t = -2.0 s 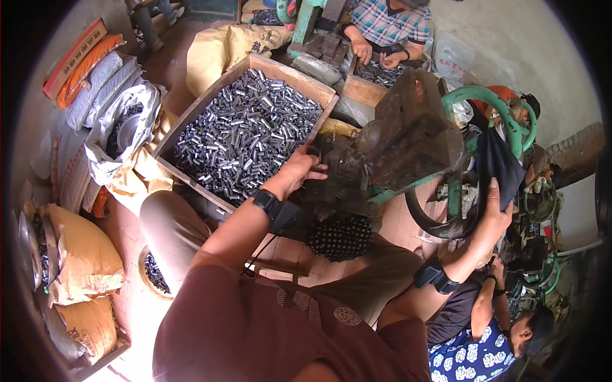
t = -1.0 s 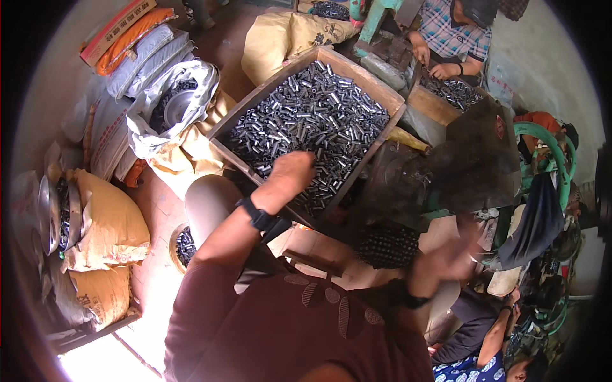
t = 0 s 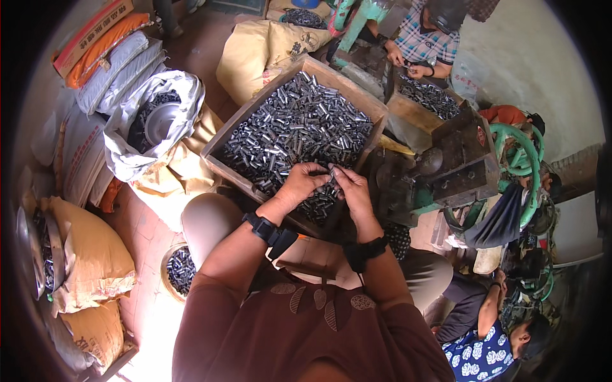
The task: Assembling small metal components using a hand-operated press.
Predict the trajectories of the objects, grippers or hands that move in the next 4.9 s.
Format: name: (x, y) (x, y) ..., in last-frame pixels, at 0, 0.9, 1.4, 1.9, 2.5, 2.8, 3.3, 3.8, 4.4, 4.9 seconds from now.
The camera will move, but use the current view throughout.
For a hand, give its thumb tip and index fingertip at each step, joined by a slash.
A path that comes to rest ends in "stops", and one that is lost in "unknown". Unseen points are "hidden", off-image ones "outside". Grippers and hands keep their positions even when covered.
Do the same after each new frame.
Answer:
small silver metal sleeve: (332, 170) (340, 183) (341, 178) (341, 181) (342, 191) hidden hidden hidden (320, 164) (329, 157)
small dark metal insert: (325, 174) (328, 182) (328, 179) (328, 179) (331, 188) (291, 159) hidden hidden hidden hidden
left hand: (328, 177)/(328, 175) (326, 173)/(329, 171) (333, 185)/(336, 178) (331, 180)/(332, 175) (339, 194)/(346, 185) (291, 147)/(300, 146) (293, 185)/(293, 184) (297, 180)/(292, 174) (317, 169)/(318, 170) (316, 167)/(314, 167)
right hand: (335, 170)/(330, 167) (350, 176)/(347, 176) (348, 179)/(347, 177) (351, 181)/(350, 180) (351, 188)/(350, 166) (335, 183)/(334, 175) (318, 195)/(316, 186) (313, 181)/(314, 175) (324, 168)/(325, 163) (329, 159)/(329, 155)

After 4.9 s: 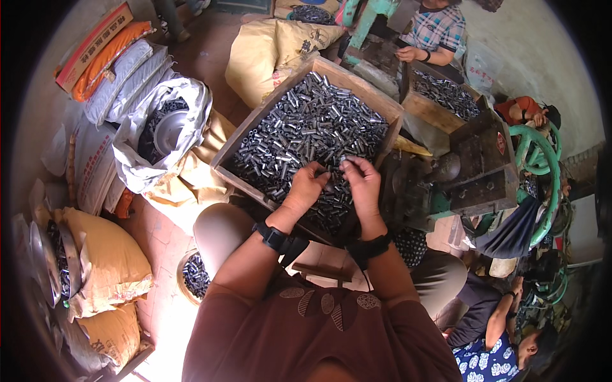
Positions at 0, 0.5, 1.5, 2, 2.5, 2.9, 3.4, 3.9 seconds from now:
small silver metal sleeve: (342, 162) (356, 182) (407, 231) (403, 230) (402, 237) (392, 182) (398, 176) (401, 176)
small dark metal insert: (322, 172) (344, 183) (400, 228) (392, 227) (395, 232) (385, 180) (390, 175) hidden
left hand: (329, 173)/(328, 172) (339, 191)/(348, 184) (400, 230)/(402, 226) (396, 230)/(398, 226) (399, 239)/(399, 232) (387, 181)/(385, 179) (394, 176)/(393, 174) (398, 176)/(394, 170)
right hand: (343, 164)/(342, 160) (364, 185)/(361, 180) (417, 230)/(413, 228) (412, 230)/(408, 228) (408, 236)/(403, 236) (509, 245)/(523, 249) (528, 217)/(533, 214) (510, 231)/(521, 233)

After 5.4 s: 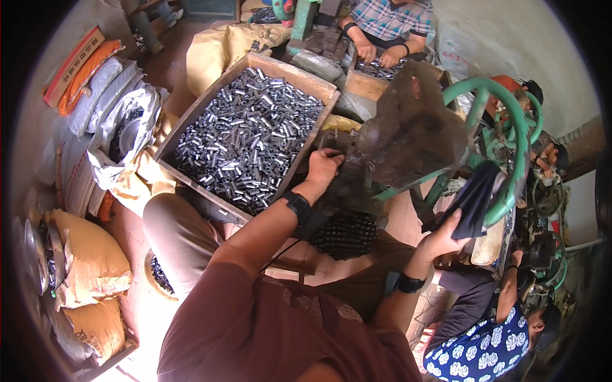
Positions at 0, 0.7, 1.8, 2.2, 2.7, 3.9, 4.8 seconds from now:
small silver metal sleeve: hidden hidden (276, 171) (280, 189) (275, 174) (293, 179) (352, 218)
small dark metal insert: hidden hidden (260, 170) (266, 183) (265, 172) (273, 176) (339, 214)
left hand: (339, 156)/(339, 155) (251, 180)/(253, 171) (264, 170)/(265, 167) (275, 186)/(277, 184) (263, 164)/(272, 167) (276, 179)/(275, 177) (344, 217)/(346, 214)
right hand: (466, 203)/(481, 208) (271, 179)/(274, 169) (284, 166)/(284, 168) (282, 193)/(288, 165) (276, 176)/(280, 157) (301, 179)/(299, 175) (362, 220)/(359, 216)

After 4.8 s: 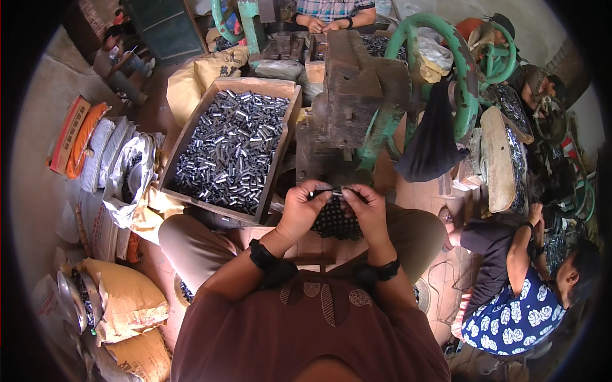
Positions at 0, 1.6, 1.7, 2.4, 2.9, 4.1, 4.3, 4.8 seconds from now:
small silver metal sleeve: (337, 193) (320, 143) (319, 143) (320, 143) hidden hidden hidden hidden
small dark metal insert: (323, 192) (314, 144) (312, 144) (314, 143) hidden hidden hidden hidden
left hand: (329, 193)/(330, 190) (317, 145)/(315, 143) (314, 145)/(311, 142) (322, 143)/(322, 141) (258, 176)/(261, 170) (248, 171)/(250, 170) stops
right hand: (347, 192)/(344, 189) (446, 135)/(471, 134) (449, 128)/(471, 126) (449, 135)/(469, 134) (417, 142)/(438, 133) (267, 165)/(269, 163) (270, 166)/(271, 164) (267, 172)/(268, 169)

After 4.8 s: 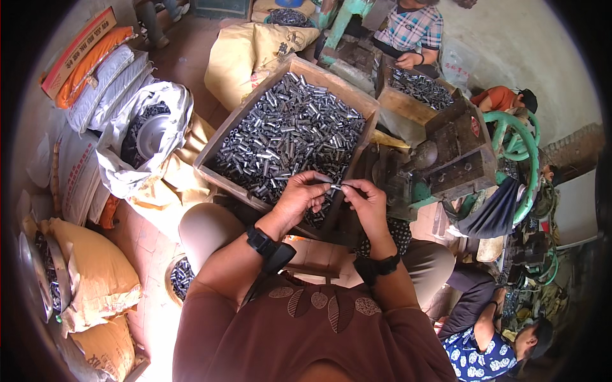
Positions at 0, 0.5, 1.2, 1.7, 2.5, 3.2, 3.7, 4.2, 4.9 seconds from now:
small silver metal sleeve: (336, 187) (352, 212) (340, 186) (339, 184) (321, 169) (382, 207) (400, 229) (399, 236) (375, 168)
small dark metal insert: (324, 185) (341, 206) (331, 185) (332, 185) (352, 198) (368, 209) (394, 226) (391, 233) (368, 169)
left hand: (328, 185)/(329, 183) (346, 209)/(355, 203) (334, 183)/(344, 184) (336, 182)/(347, 180) (313, 181)/(309, 174) (368, 205)/(367, 203) (394, 228)/(396, 223) (394, 232)/(397, 228) (367, 168)/(367, 165)
right hand: (346, 188)/(345, 184) (357, 208)/(352, 181) (346, 187)/(343, 162) (342, 183)/(339, 162) (327, 170)/(326, 162) (388, 206)/(384, 203) (409, 231)/(405, 226) (406, 235)/(402, 230) (494, 223)/(495, 214)

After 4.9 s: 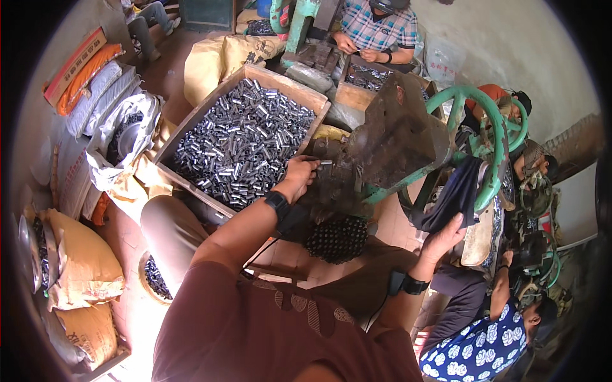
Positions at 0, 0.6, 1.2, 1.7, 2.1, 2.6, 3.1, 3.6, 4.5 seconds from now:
green press handwheel with dark cloth wrap: (453, 158) (455, 159) (453, 156) (454, 157) (457, 159) (442, 148) stops
left hand: (318, 163)/(318, 161) (332, 165)/(330, 161) (317, 163)/(317, 157) (328, 162)/(326, 161) (331, 161)/(331, 161) (269, 175)/(270, 167) (261, 187)/(264, 183) (260, 184)/(263, 175) (267, 174)/(269, 171)
right hand: (461, 214)/(466, 205) (472, 186)/(484, 185) (485, 165)/(486, 167) (479, 175)/(484, 173) (451, 201)/(465, 203) (453, 201)/(472, 201) (275, 170)/(275, 165) (288, 163)/(291, 157) (283, 163)/(282, 163)

